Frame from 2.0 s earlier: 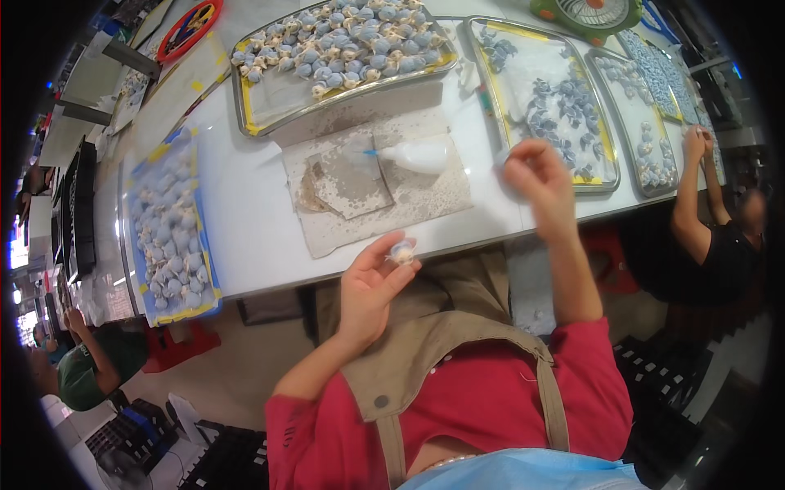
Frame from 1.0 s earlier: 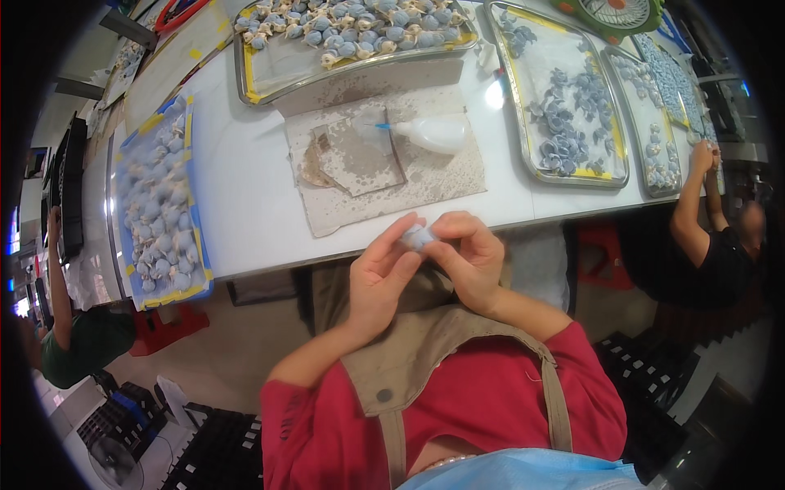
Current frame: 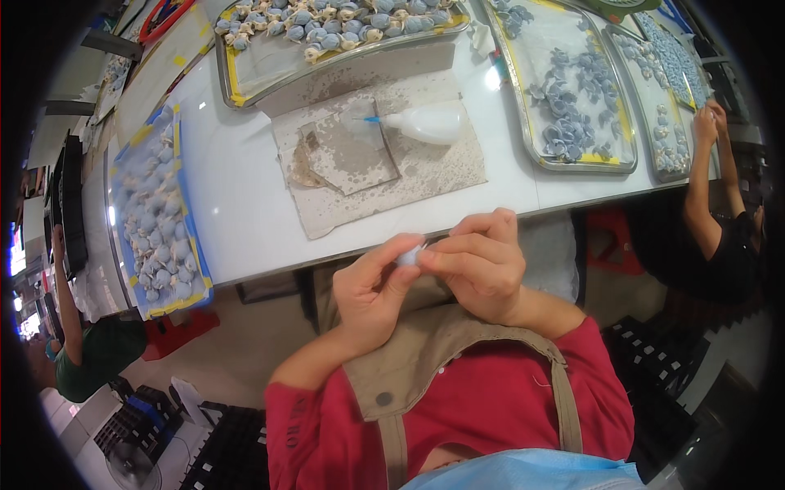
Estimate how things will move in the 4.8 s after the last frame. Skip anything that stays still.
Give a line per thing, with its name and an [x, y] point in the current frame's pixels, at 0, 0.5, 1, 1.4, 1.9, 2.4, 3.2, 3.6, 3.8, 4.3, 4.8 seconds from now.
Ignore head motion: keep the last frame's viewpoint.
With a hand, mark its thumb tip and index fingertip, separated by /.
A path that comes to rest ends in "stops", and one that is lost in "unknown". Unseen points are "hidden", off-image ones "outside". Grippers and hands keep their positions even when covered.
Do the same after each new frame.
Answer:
white glue bottle with blue tip: [426, 124] [426, 124] [426, 124] [426, 124] [426, 124] [426, 124] [426, 124] [429, 133] [445, 151] [488, 261] [475, 269]
small blue and cream figurine: [408, 257] [406, 263] [406, 276] [402, 276] [401, 268] [251, 229] hidden hidden hidden hidden hidden
small blue plastic shell piece: [411, 256] [407, 261] [407, 276] [403, 276] [403, 268] [251, 228] hidden hidden hidden hidden hidden
small blue and cream figurine: hidden hidden hidden hidden hidden hidden hidden [328, 179] [397, 237] [393, 250] [395, 253]
left hand: [414, 268]/[410, 237] [407, 280]/[407, 232] [418, 302]/[406, 253] [416, 296]/[407, 253] [419, 280]/[407, 244] [254, 230]/[242, 215] [330, 47]/[325, 37] [337, 190]/[336, 162] [401, 249]/[400, 222] [406, 263]/[391, 229] [409, 267]/[393, 233]
right hand: [440, 265]/[432, 255] [435, 274]/[432, 266] [438, 287]/[431, 279] [441, 284]/[428, 276] [429, 270]/[425, 270] [423, 236]/[419, 218] [466, 159]/[467, 140] [438, 150]/[444, 117] [444, 167]/[453, 143] [469, 269]/[498, 237] [456, 273]/[487, 249]

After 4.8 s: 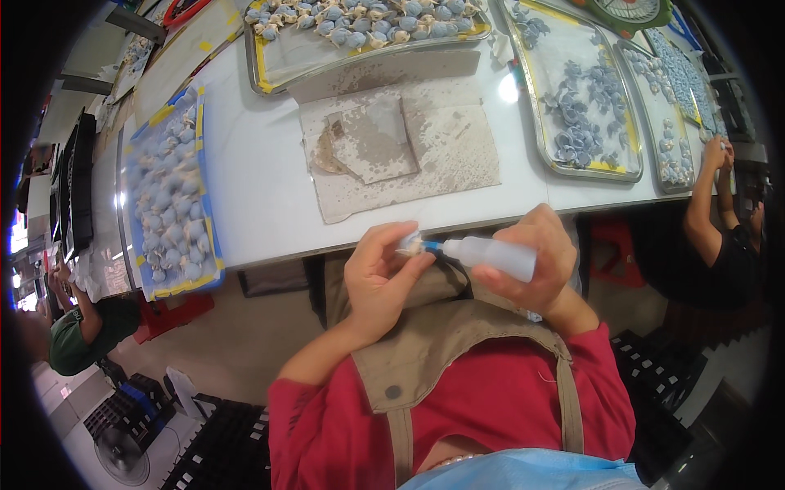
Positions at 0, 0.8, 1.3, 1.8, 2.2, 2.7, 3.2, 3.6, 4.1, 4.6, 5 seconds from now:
white glue bottle with blue tip: [494, 256] [501, 238] [441, 129] [447, 114] stops
small blue and cream figurine: [412, 244] [407, 234] [397, 231] [426, 233] [424, 231] [420, 234] [426, 235] [426, 236] [429, 245] [427, 258] [425, 259]
small blue plastic shell piece: hidden hidden hidden hidden hidden [427, 230] [428, 233] [429, 234] [432, 244] [428, 258] [426, 259]
left hand: [425, 258]/[412, 224] [412, 248]/[403, 219] [395, 236]/[393, 216] [428, 243]/[423, 216] [433, 250]/[422, 212] [431, 251]/[423, 212] [433, 251]/[422, 209] [439, 252]/[428, 210] [439, 265]/[432, 219] [434, 277]/[432, 239] [435, 274]/[431, 235]
right hand: [473, 263]/[504, 240] [481, 243]/[508, 221] [451, 130]/[462, 124] [559, 107]/[556, 93] [543, 121]/[543, 111] [443, 242]/[440, 226] [452, 249]/[451, 234] [452, 250]/[454, 238] [459, 260]/[450, 248] [459, 265]/[447, 258] [450, 264]/[445, 256]

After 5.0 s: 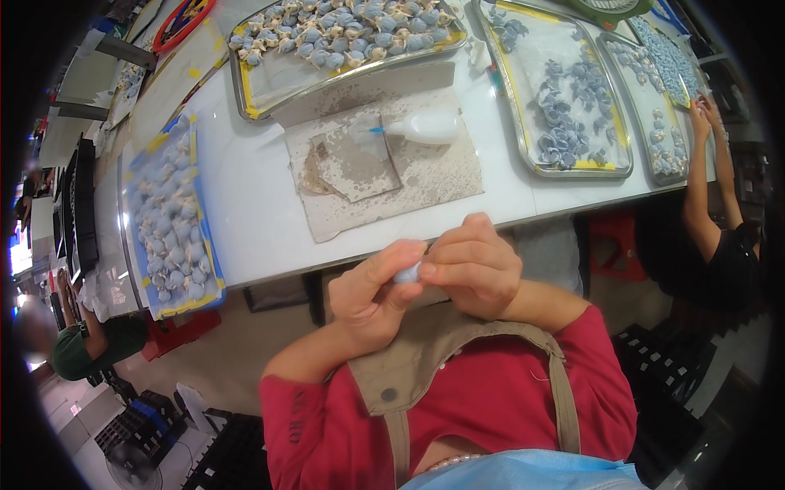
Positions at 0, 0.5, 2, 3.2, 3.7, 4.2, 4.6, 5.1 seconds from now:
white glue bottle with blue tip: [427, 129] [427, 129] [427, 129] [493, 224] [473, 249] [478, 240] [473, 234] [428, 145]
small blue and cream figurine: hidden hidden [263, 51] [401, 236] stops
left hand: [418, 286]/[412, 249] [411, 291]/[397, 246] [265, 55]/[257, 48] [406, 250]/[396, 220] [409, 260]/[396, 228] [406, 257]/[393, 229] [400, 253]/[390, 229] [395, 244]/[392, 229]
right hand: [434, 275]/[425, 269] [430, 269]/[429, 259] [438, 168]/[431, 157] [483, 237]/[502, 208] [453, 261]/[483, 232] [458, 250]/[487, 224] [455, 247]/[482, 220] [452, 143]/[456, 131]

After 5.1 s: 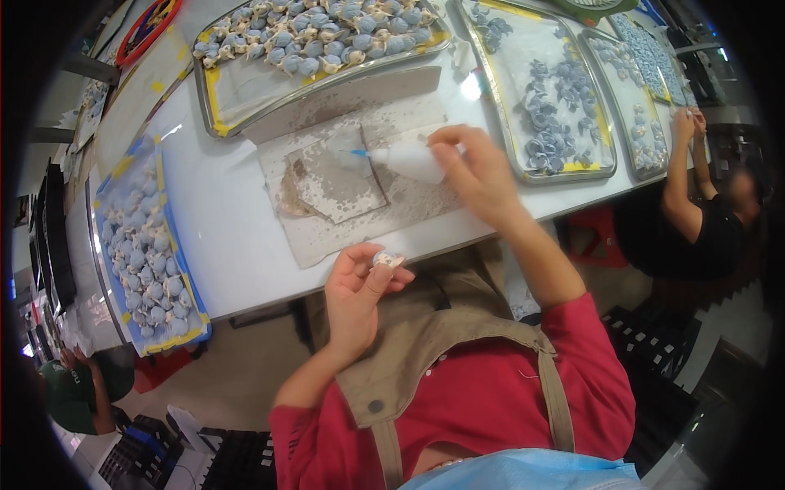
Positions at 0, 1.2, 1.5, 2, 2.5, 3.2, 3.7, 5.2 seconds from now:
small blue and cream figurine: [388, 260] [403, 259] [404, 264] [406, 275] [403, 276] [404, 289] [401, 291] hidden
small blue plastic shell piece: hidden [411, 255] [408, 264] [408, 273] [405, 274] [405, 289] [402, 291] hidden
left hand: [383, 265]/[379, 249] [409, 277]/[399, 236] [412, 279]/[403, 241] [410, 287]/[406, 258] [409, 287]/[405, 256] [412, 303]/[403, 264] [411, 303]/[402, 270] [163, 110]/[159, 110]
right hand: [437, 154]/[440, 140] [427, 268]/[426, 251] [428, 274]/[426, 263] [430, 283]/[429, 274] [429, 285]/[427, 276] [436, 298]/[429, 286] [428, 294]/[424, 290] [422, 214]/[412, 206]

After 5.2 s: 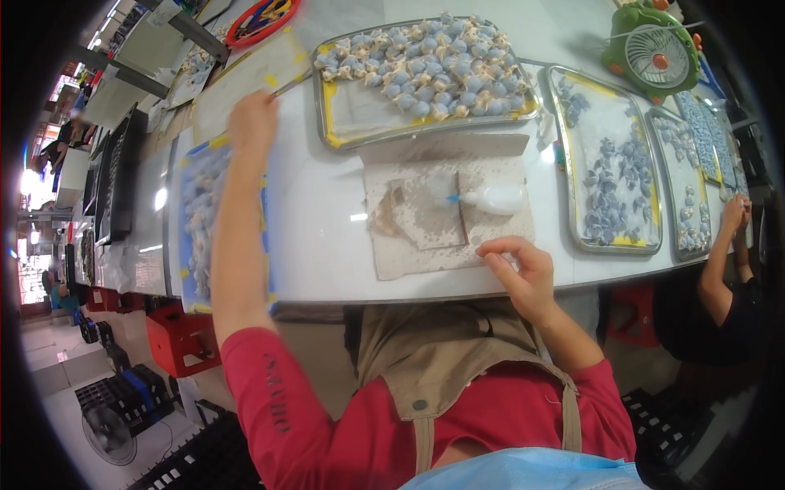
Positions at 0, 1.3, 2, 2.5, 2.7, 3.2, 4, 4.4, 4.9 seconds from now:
white glue bottle with blue tip: [495, 198] [495, 198] [498, 201] [492, 198] [494, 200] [514, 208] [527, 316] [522, 314] [527, 309]
small blue and cream figurine: hidden [408, 39] [422, 222] [417, 254] [425, 260] [444, 280] [454, 297] stops
left hand: [275, 104]/[270, 102] [416, 47]/[414, 39] [422, 235]/[424, 201] [415, 265]/[416, 232] [425, 271]/[426, 240] [446, 290]/[444, 261] [460, 313]/[457, 281] stops
right hand: [493, 258]/[486, 250] [512, 257]/[509, 247] [520, 207]/[526, 187] [510, 205]/[514, 182] [504, 209]/[514, 181] [507, 225]/[519, 204] [509, 321]/[534, 300] [506, 317]/[529, 298] [509, 310]/[534, 296]

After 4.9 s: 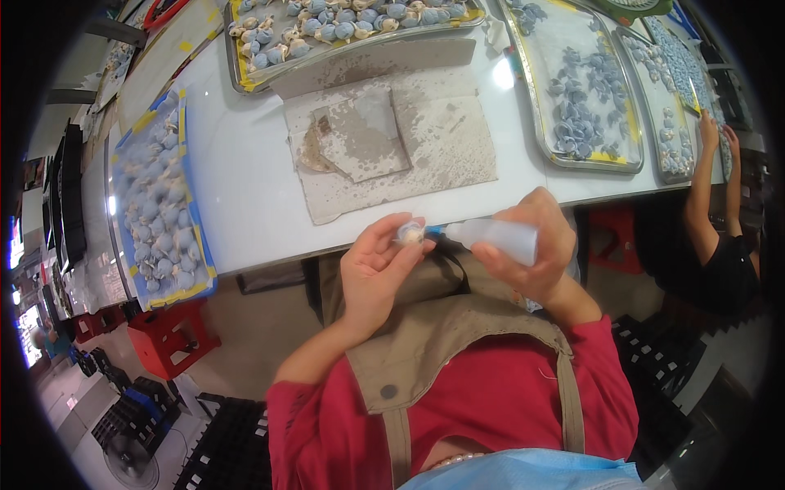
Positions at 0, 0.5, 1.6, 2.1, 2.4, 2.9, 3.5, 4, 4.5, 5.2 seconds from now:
white glue bottle with blue tip: [497, 238] [496, 208] [445, 105] stops
small blue and cream figurine: [411, 232] [402, 227] [432, 228] [422, 231] [425, 233] [433, 250] [422, 250] [391, 239] hidden hidden
small blue plastic shell piece: hidden hidden [566, 90] [427, 236] [427, 233] [435, 250] [423, 250] [392, 238] hidden hidden
left hand: [414, 245]/[407, 215] [402, 238]/[399, 211] [433, 244]/[431, 208] [431, 253]/[422, 206] [430, 253]/[425, 214] [436, 269]/[432, 225] [429, 270]/[423, 229] [386, 247]/[386, 215] [189, 100]/[188, 90] [326, 147]/[331, 134]
right hand: [475, 241]/[504, 222] [476, 208]/[499, 186] [557, 86]/[561, 77] [451, 250]/[446, 237] [450, 251]/[446, 242] [467, 259]/[459, 248] [449, 259]/[446, 251] [414, 246]/[413, 234] [454, 190]/[452, 177] [460, 119]/[466, 90]

